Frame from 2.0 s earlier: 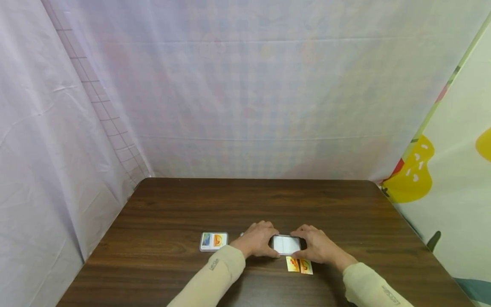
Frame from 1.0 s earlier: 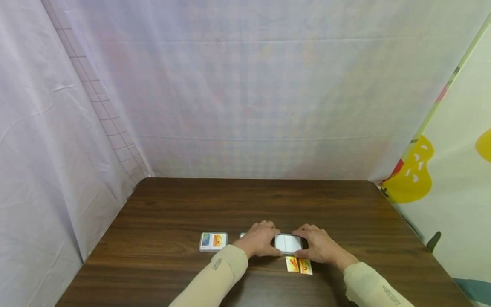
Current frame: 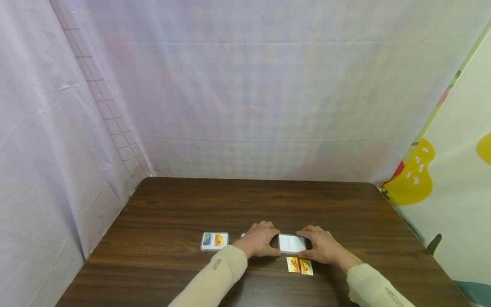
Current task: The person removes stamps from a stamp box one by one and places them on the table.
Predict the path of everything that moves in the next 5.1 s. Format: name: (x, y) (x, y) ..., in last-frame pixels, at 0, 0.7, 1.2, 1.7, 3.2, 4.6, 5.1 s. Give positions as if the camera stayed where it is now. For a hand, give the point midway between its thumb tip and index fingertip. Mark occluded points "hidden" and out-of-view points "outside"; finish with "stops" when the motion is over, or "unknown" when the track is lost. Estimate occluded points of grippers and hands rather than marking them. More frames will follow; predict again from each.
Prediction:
left hand: (286, 240) (282, 237) (274, 233) (266, 234) (256, 239) stops
right hand: (302, 241) (298, 234) (291, 231) (282, 231) (268, 239) stops

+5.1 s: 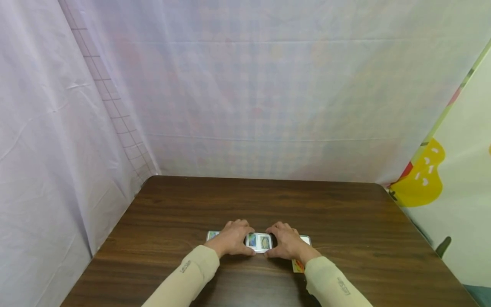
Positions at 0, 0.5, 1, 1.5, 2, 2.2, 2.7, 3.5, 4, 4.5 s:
clear plastic box lid: (259, 242) (259, 242) (259, 242) (259, 241) (258, 239) (257, 238) (252, 228) (254, 219) stops
left hand: (261, 240) (262, 240) (262, 240) (262, 238) (261, 237) (259, 236) (256, 225) (257, 217) stops

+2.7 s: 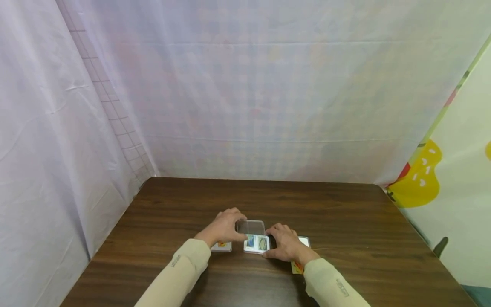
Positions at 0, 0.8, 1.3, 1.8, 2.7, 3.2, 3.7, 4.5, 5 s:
left hand: (254, 227) (256, 218) (256, 219) (255, 217) (252, 217) (252, 223) (255, 231) (257, 234) (257, 234)

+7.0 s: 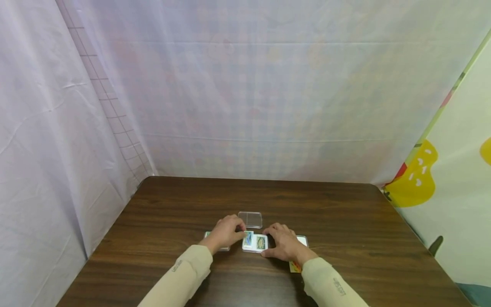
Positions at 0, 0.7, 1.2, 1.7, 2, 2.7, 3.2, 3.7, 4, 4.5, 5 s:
blue picture stamp: (249, 239) (248, 237) (251, 239) (250, 245) (248, 251) (248, 261) stops
left hand: (252, 231) (252, 230) (253, 233) (253, 239) (253, 245) (252, 253) (252, 253) (251, 250) (252, 247) (253, 239) (259, 234)

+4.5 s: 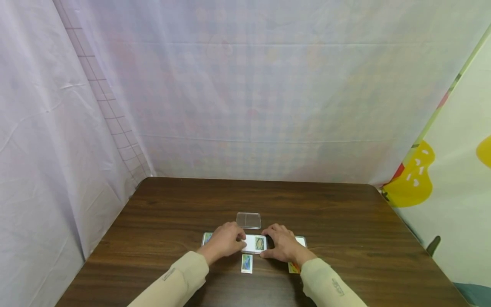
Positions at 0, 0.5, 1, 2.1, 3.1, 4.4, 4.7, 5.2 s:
left hand: (252, 240) (257, 234) (263, 234) stops

